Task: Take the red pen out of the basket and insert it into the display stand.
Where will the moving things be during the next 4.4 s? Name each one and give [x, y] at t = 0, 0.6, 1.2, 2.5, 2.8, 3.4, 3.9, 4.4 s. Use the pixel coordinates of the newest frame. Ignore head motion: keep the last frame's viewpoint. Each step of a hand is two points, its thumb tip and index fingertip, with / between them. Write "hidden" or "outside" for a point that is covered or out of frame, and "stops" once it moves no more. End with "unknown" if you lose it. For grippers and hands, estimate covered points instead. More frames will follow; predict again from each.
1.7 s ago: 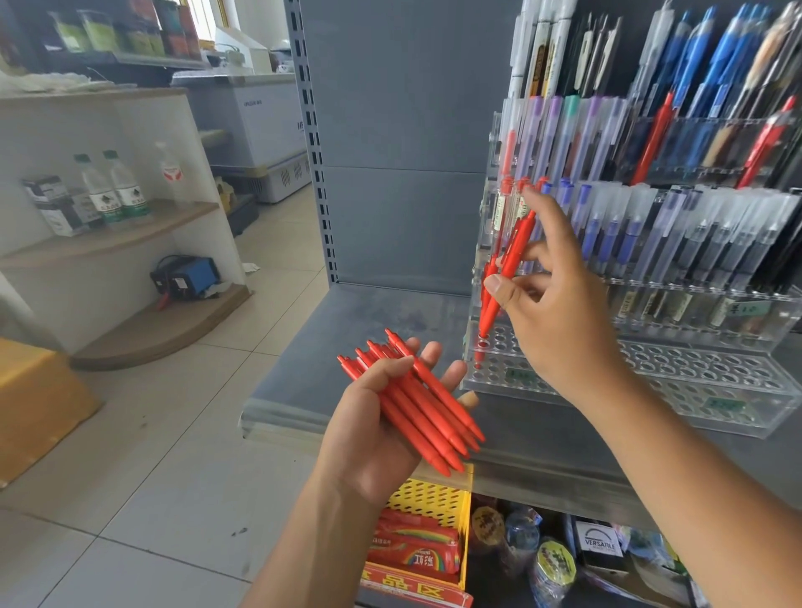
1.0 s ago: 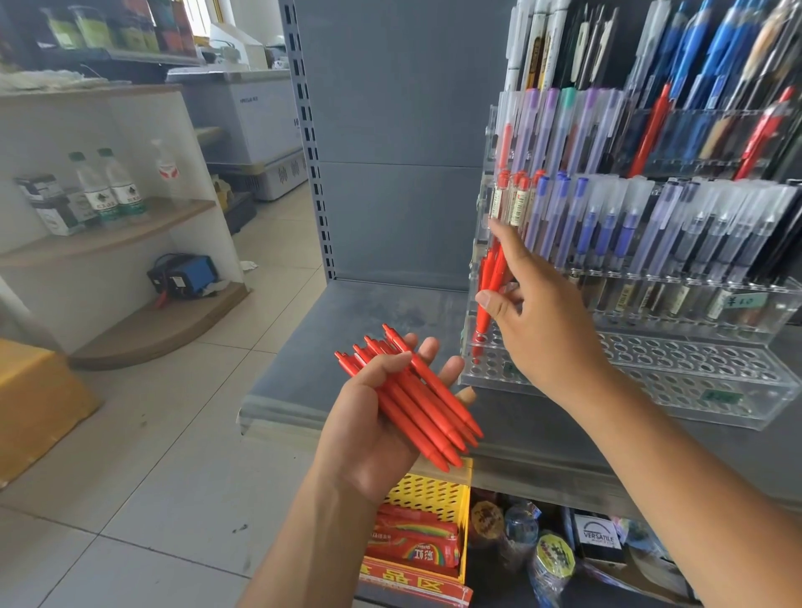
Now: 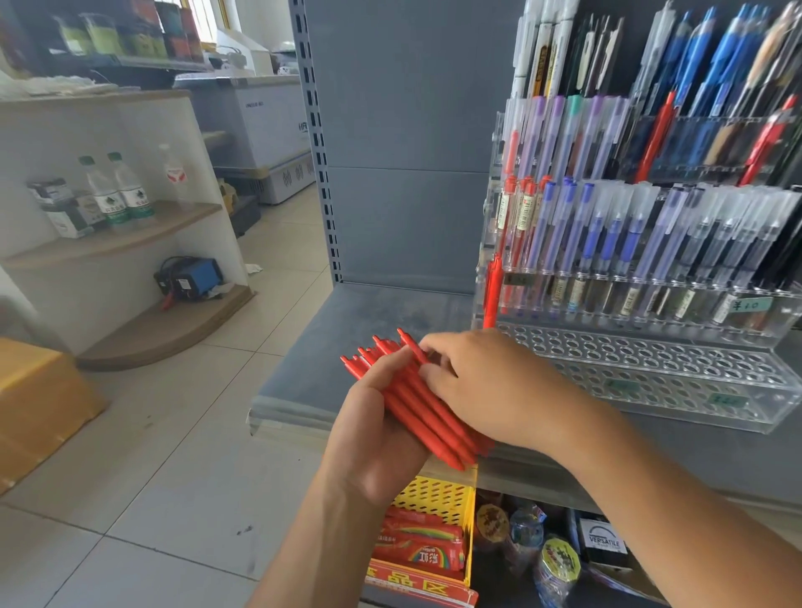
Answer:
bunch of solid red pens: [414, 407] [419, 401] [418, 400] [422, 415] [430, 408] stops
red pen: [436, 379] [500, 289] [510, 280] [499, 307] stops
red pen: hidden hidden hidden [448, 405] [462, 376] [535, 275] [565, 249] [531, 258]
left hand: [423, 353]/[458, 356] [430, 339]/[433, 354] [399, 323]/[428, 350] [350, 322]/[464, 357] [354, 324]/[461, 348] [347, 332]/[441, 344] [351, 332]/[440, 343] [354, 331]/[440, 344]
right hand: [417, 356]/[416, 371] [490, 279]/[512, 177] [491, 279]/[525, 180] [408, 373]/[410, 369] [433, 339]/[434, 348] [536, 251]/[543, 198] [563, 235]/[606, 146] [519, 250]/[551, 178]

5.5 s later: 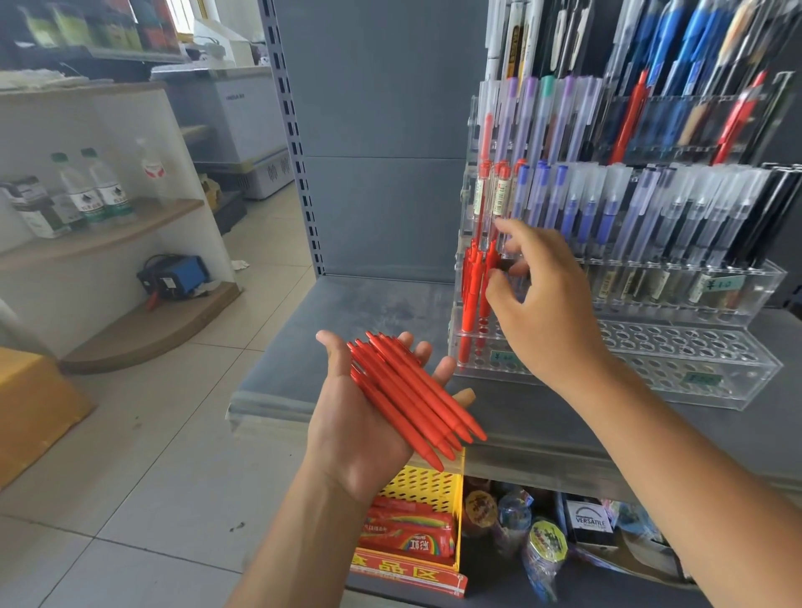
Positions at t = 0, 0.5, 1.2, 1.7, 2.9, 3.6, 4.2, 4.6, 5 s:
red pen: hidden [433, 385] [445, 375] [453, 306] [507, 260] [487, 291] stops
red pen: hidden hidden hidden [445, 391] [439, 391] [439, 391] [444, 397] [468, 313] [514, 264]
left hand: [328, 327]/[423, 336] [332, 326]/[438, 344] [343, 325]/[447, 344] [346, 324]/[439, 341] [349, 325]/[434, 334] [348, 327]/[434, 336] [349, 325]/[448, 348] [351, 324]/[436, 339] [355, 324]/[438, 338]
right hand: [495, 269]/[496, 223] [405, 354]/[401, 355] [424, 338]/[430, 357] [452, 280]/[448, 284] [496, 258]/[523, 184] [497, 266]/[501, 215] [405, 356]/[400, 304] [454, 280]/[439, 232] [522, 230]/[519, 189]

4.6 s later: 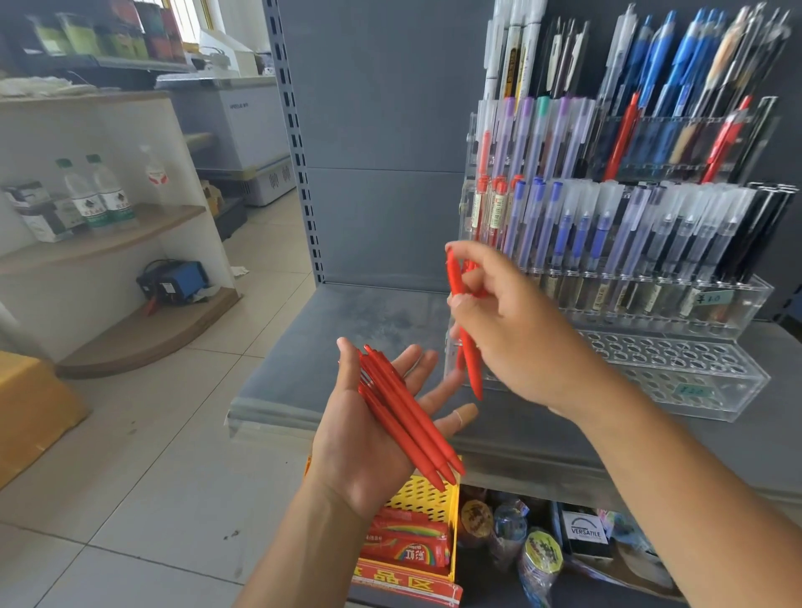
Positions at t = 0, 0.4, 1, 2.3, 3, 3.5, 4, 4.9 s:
red pen: [465, 323] [511, 276] [510, 274] [482, 314] [493, 302] stops
red pen: hidden hidden hidden hidden [423, 410] [436, 395] [546, 282] [514, 272]
right hand: [452, 291]/[438, 244] [518, 244]/[515, 205] [512, 252]/[527, 193] [484, 294]/[476, 255] [387, 376]/[382, 356] [405, 356]/[392, 349] [543, 242]/[550, 178] [505, 260]/[518, 203]

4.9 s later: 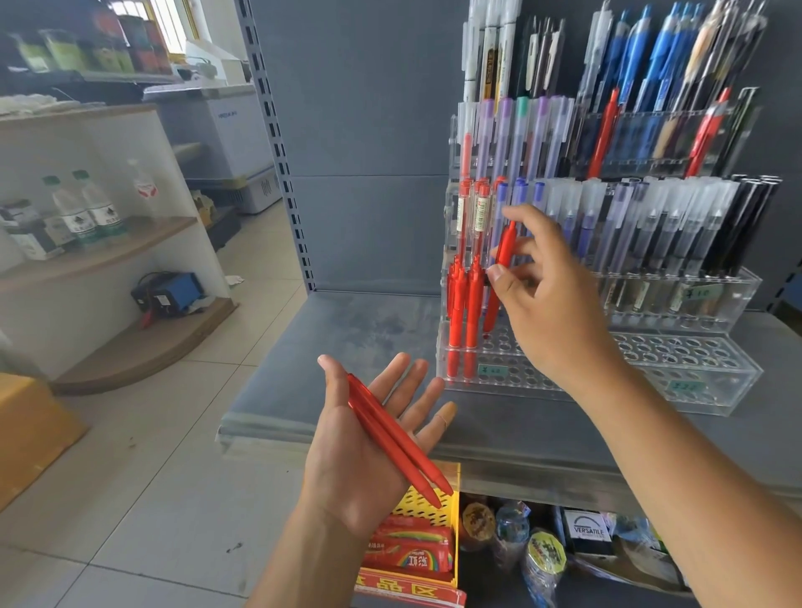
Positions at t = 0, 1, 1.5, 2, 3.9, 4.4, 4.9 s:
red pen: [499, 276] [490, 302] [490, 302] [490, 302] hidden hidden hidden
red pen: [403, 435] [404, 431] [409, 443] [432, 410] [489, 307] stops
red pen: [393, 446] [398, 437] [406, 448] [404, 441] [402, 434] [411, 369] [531, 269]
left hand: [329, 351]/[413, 360] [324, 346]/[434, 368] [328, 355]/[436, 371] [337, 355]/[424, 353] [325, 352]/[420, 355] [335, 366]/[428, 359] [322, 368]/[405, 345]
right hand: [490, 264]/[501, 206] [369, 378]/[362, 357] [363, 403]/[370, 398] [398, 360]/[378, 357] [400, 345]/[381, 332] [388, 359]/[368, 297] [532, 248]/[557, 164]

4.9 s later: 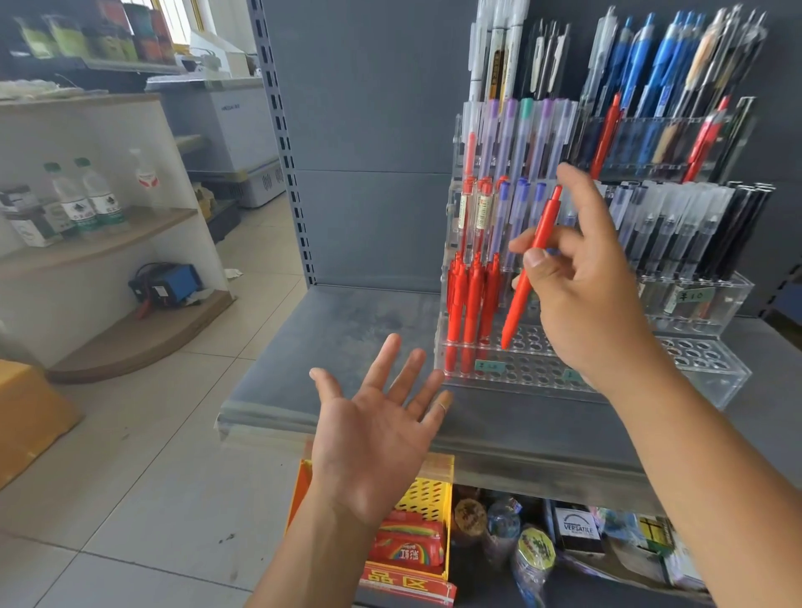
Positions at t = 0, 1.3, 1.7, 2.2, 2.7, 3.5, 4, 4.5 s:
red pen: [530, 268] [487, 315] [471, 315] [471, 315] [471, 315] hidden hidden hidden
left hand: [323, 358]/[404, 338] [346, 353]/[405, 339] [378, 339]/[415, 330] [508, 430]/[526, 417] outside outside outside outside
right hand: [532, 246]/[559, 164] [496, 299]/[495, 253] [551, 324]/[535, 307] [618, 462]/[587, 438] outside outside outside outside

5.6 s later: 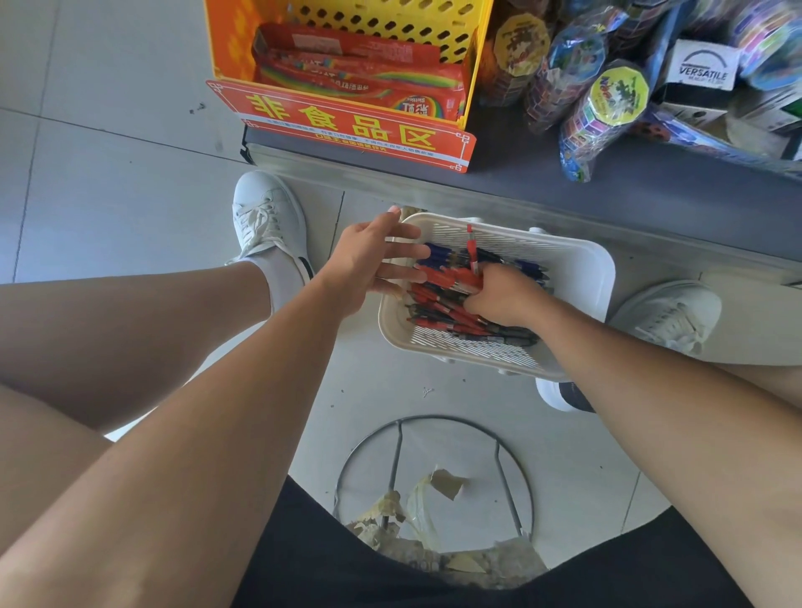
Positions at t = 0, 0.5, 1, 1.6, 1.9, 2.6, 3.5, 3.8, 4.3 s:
bunch of red pens with silver trim: [459, 278] [468, 270] [472, 288] [471, 298] [479, 275] [462, 251] [471, 260] [467, 254] [462, 249]
left hand: [395, 207]/[419, 236] [401, 215]/[419, 238] [433, 214]/[438, 204] [434, 198]/[453, 231] [412, 182]/[458, 209] [389, 192]/[478, 216] [429, 156]/[510, 202] [469, 177]/[506, 207] [472, 207]/[496, 199]
right hand: [466, 302]/[465, 293] [483, 308]/[481, 299] [480, 326]/[450, 317] [467, 326]/[433, 310] [461, 300]/[440, 282] [433, 259]/[423, 237] [453, 262]/[439, 227] [483, 251]/[465, 211] [500, 241]/[476, 208]

